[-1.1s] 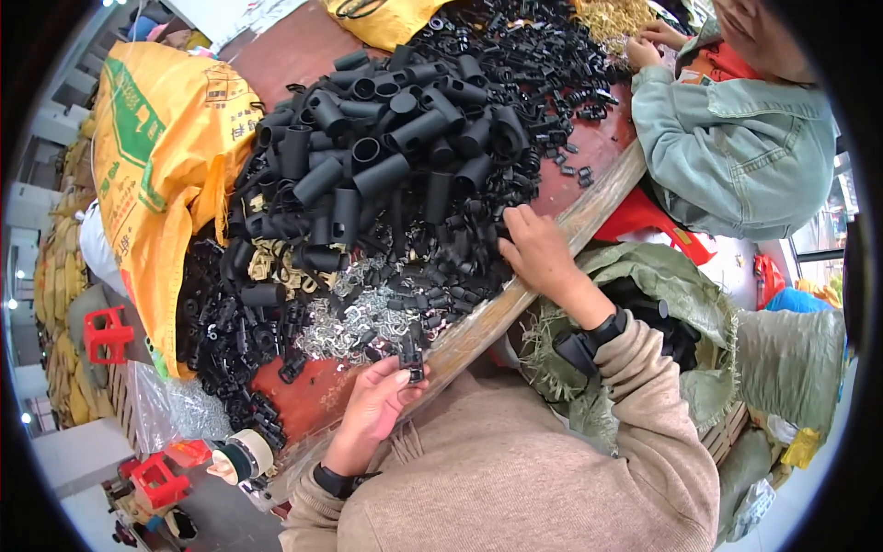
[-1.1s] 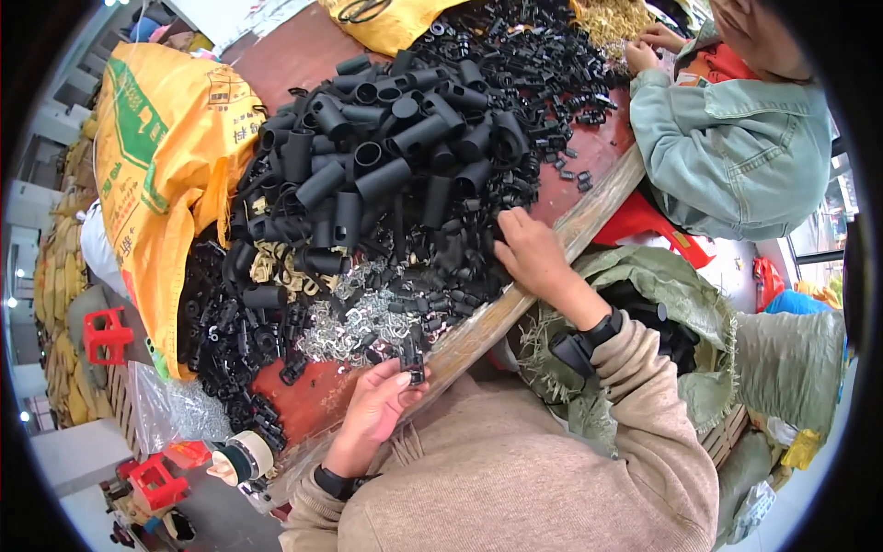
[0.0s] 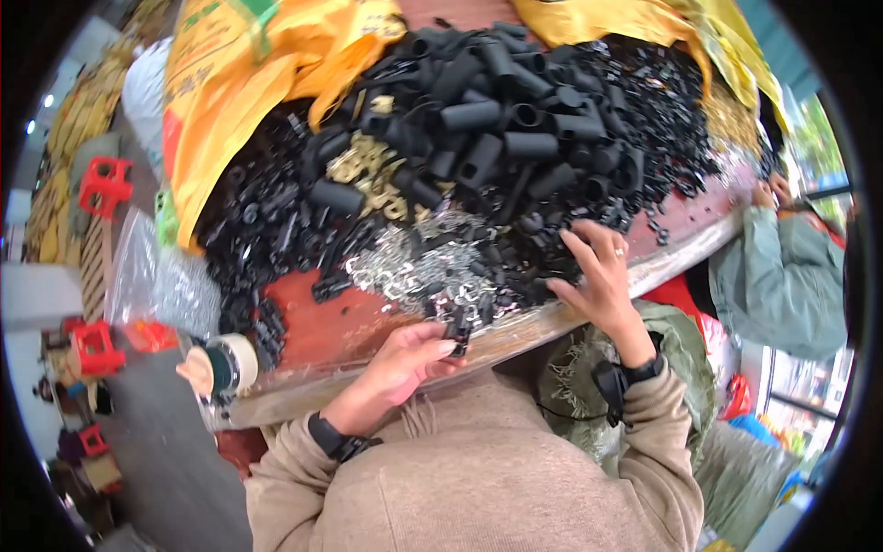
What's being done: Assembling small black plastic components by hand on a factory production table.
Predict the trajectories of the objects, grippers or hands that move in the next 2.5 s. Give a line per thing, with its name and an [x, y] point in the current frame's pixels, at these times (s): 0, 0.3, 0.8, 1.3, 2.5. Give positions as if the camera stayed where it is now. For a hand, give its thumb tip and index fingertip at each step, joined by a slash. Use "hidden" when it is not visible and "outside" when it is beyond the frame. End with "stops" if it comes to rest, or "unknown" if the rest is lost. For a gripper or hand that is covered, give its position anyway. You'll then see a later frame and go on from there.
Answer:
small black plastic component assembly: [458, 333] [444, 336] [446, 327] [427, 316] [344, 376]
left hand: [447, 341]/[460, 331] [436, 350]/[448, 340] [438, 337]/[451, 326] [416, 328]/[432, 316] [333, 393]/[350, 375]
right hand: [556, 284]/[567, 233] [543, 276]/[541, 252] [501, 306]/[496, 293] [506, 281]/[508, 271] [361, 350]/[332, 323]

